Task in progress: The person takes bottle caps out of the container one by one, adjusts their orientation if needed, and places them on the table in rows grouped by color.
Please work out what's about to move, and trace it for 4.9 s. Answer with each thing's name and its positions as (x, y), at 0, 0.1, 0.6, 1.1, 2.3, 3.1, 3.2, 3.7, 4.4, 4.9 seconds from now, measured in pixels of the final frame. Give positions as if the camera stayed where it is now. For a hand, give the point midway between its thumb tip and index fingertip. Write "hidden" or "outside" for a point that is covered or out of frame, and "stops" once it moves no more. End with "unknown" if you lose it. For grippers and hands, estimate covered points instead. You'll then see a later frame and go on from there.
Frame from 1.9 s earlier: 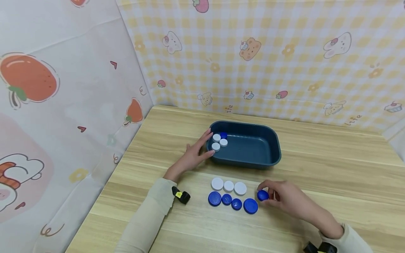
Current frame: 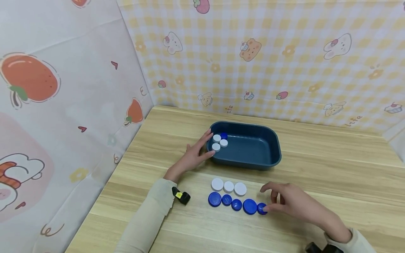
small white bottle cap: (216, 147) (216, 147) (216, 147) (216, 147) (216, 147) (219, 148) (221, 147) (235, 148) (254, 168) (254, 185)
right hand: (261, 202) (262, 196) (252, 168) (232, 148) (212, 148) (215, 148) (216, 148) (231, 150) (251, 171) (250, 188)

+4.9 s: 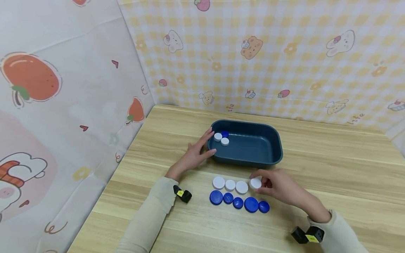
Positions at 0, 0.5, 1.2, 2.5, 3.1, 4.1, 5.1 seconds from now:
right hand: (251, 187) (250, 192) (249, 191) (242, 155) (227, 143) (222, 142) (222, 145)

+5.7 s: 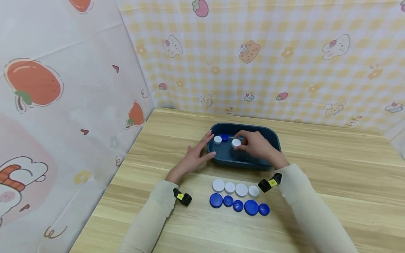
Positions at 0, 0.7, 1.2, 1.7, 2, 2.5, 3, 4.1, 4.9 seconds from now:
small white bottle cap: (236, 143) (258, 164) (264, 181) (265, 192) stops
right hand: (233, 144) (255, 165) (262, 183) (262, 194) (261, 196) (260, 196) (263, 194) (242, 153) (218, 141)

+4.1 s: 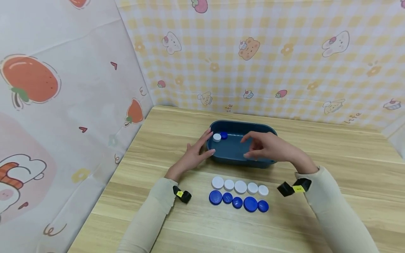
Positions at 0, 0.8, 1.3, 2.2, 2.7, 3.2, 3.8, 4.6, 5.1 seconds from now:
small white bottle cap: (216, 137) (216, 137) (217, 139) (222, 142) (244, 145) (271, 175) (275, 189) stops
right hand: (242, 150) (218, 138) (214, 140) (218, 143) (239, 147) (266, 178) (270, 193) (270, 194) (274, 183)

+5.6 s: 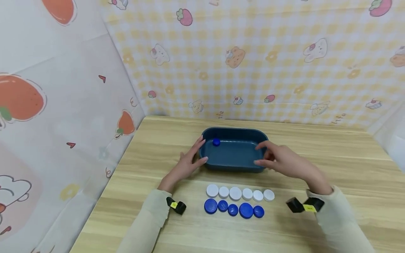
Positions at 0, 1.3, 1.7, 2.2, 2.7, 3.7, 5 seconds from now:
small blue bottle cap: (216, 142) (216, 142) (216, 144) (217, 148) (221, 147) (258, 168) hidden
right hand: (254, 158) (214, 143) (213, 145) (213, 148) (217, 148) (254, 171) unknown

